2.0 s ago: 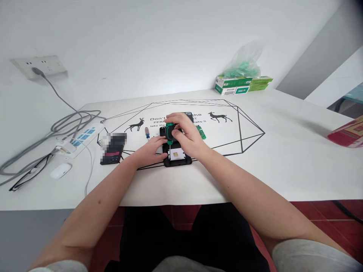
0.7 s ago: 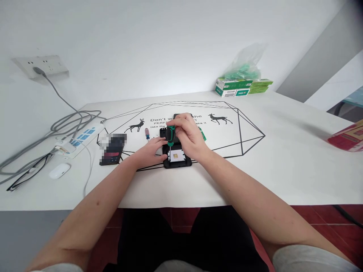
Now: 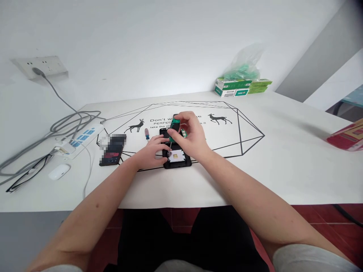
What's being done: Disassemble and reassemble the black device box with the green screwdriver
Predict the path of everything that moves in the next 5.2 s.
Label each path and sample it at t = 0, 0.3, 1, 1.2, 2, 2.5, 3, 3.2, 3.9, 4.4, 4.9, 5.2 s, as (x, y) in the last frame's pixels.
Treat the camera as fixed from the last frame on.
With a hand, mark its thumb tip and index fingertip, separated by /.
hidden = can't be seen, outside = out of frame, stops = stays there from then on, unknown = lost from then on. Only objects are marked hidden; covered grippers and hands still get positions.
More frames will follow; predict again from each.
green and black screwdriver: (174, 131) (174, 130) (184, 128) (186, 128) (184, 131) (183, 130) (184, 131) (185, 131) (182, 135) stops
left hand: (165, 159)/(171, 154) (167, 152)/(166, 154) (158, 140)/(160, 136) (171, 161)/(170, 151) (171, 164)/(167, 155) stops
right hand: (170, 130)/(174, 120) (171, 128)/(176, 117) (178, 122)/(182, 115) (180, 124)/(183, 117) (178, 126)/(181, 120) (177, 127)/(180, 121) (177, 127)/(182, 121) (174, 127)/(183, 121) (181, 126)/(178, 124) (183, 119)/(178, 124) (179, 126)/(182, 118) (185, 124)/(176, 122)

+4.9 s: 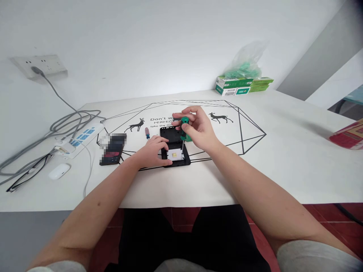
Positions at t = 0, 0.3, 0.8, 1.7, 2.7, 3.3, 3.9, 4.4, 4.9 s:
green and black screwdriver: (184, 131) (182, 132) (185, 131) (187, 131) (187, 130) (185, 130) (183, 125) (217, 132) (219, 135)
left hand: (171, 164)/(167, 154) (171, 164)/(167, 154) (171, 164)/(167, 154) (171, 164)/(167, 154) (171, 164)/(167, 154) (171, 163)/(167, 154) (164, 144)/(163, 146) (156, 137)/(159, 135) (168, 152)/(169, 142)
right hand: (179, 125)/(183, 117) (186, 122)/(177, 120) (176, 126)/(184, 117) (174, 126)/(183, 116) (181, 124)/(179, 117) (178, 121)/(178, 114) (183, 116)/(185, 109) (199, 125)/(203, 126) (180, 133)/(179, 132)

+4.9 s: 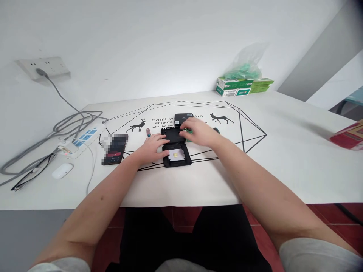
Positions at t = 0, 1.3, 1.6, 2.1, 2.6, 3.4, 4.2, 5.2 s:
silver metal plate with yellow pad: (176, 155) (174, 152) (180, 148) (196, 149) (196, 150) (198, 150) (198, 150) hidden
green circuit board: (190, 132) (190, 132) (190, 132) (190, 132) (190, 132) (193, 135) (190, 133) (168, 135)
left hand: (169, 152)/(170, 142) (164, 147)/(170, 144) (164, 148)/(170, 143) (164, 147)/(170, 142) (164, 148)/(170, 143) (164, 147)/(168, 141) (164, 146)/(166, 141) (165, 143)/(163, 128)
right hand: (181, 133)/(180, 132) (172, 159)/(170, 156) (180, 154)/(175, 149) (201, 155)/(194, 150) (200, 156)/(193, 151) (198, 144)/(197, 140) (198, 139)/(197, 140) (175, 138)/(171, 140)

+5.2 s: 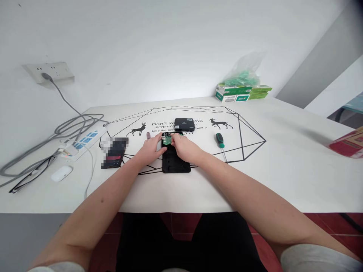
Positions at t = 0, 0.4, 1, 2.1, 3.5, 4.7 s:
silver metal plate with yellow pad: hidden hidden hidden (197, 155) (175, 161) (176, 160)
left hand: (165, 148)/(163, 133) (163, 146)/(164, 137) (163, 146)/(165, 142) (161, 143)/(166, 142) (169, 163)/(169, 158) (151, 141)/(153, 141)
right hand: (175, 143)/(171, 145) (173, 143)/(170, 144) (172, 143)/(173, 139) (196, 162)/(193, 150) (177, 170)/(177, 161) unknown

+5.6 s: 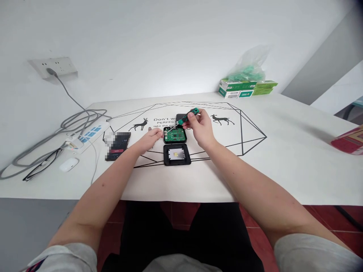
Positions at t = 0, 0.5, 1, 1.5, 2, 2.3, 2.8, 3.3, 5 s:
left hand: (162, 132)/(162, 137) (165, 131)/(163, 139) (168, 132)/(164, 140) (168, 132)/(165, 141) (169, 133)/(165, 141) (169, 133)/(164, 142) (170, 133)/(166, 143) (171, 139)/(166, 145) (170, 149)/(169, 149)
right hand: (188, 110)/(191, 114) (188, 110)/(191, 113) (189, 110)/(190, 112) (190, 113)/(190, 110) (189, 114)/(190, 110) (190, 113)/(190, 110) (189, 114)/(189, 110) (187, 118)/(185, 105) (183, 121)/(182, 110)

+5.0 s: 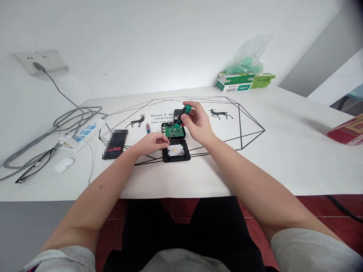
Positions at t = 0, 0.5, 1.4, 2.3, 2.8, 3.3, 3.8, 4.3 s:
green and black screwdriver: (181, 118) (171, 124) (168, 125) (173, 125) (170, 126) stops
left hand: (169, 145)/(168, 146) (170, 147)/(170, 149) (167, 146)/(167, 148) (151, 133)/(153, 132) (154, 132)/(155, 133) (155, 129)/(155, 131) (162, 134)/(158, 136) (163, 146)/(164, 147)
right hand: (182, 116)/(180, 104) (172, 123)/(166, 107) (163, 126)/(162, 112) (167, 120)/(171, 114) (175, 117)/(164, 114) (171, 117)/(167, 112) (170, 119)/(167, 114) (173, 117)/(166, 112)

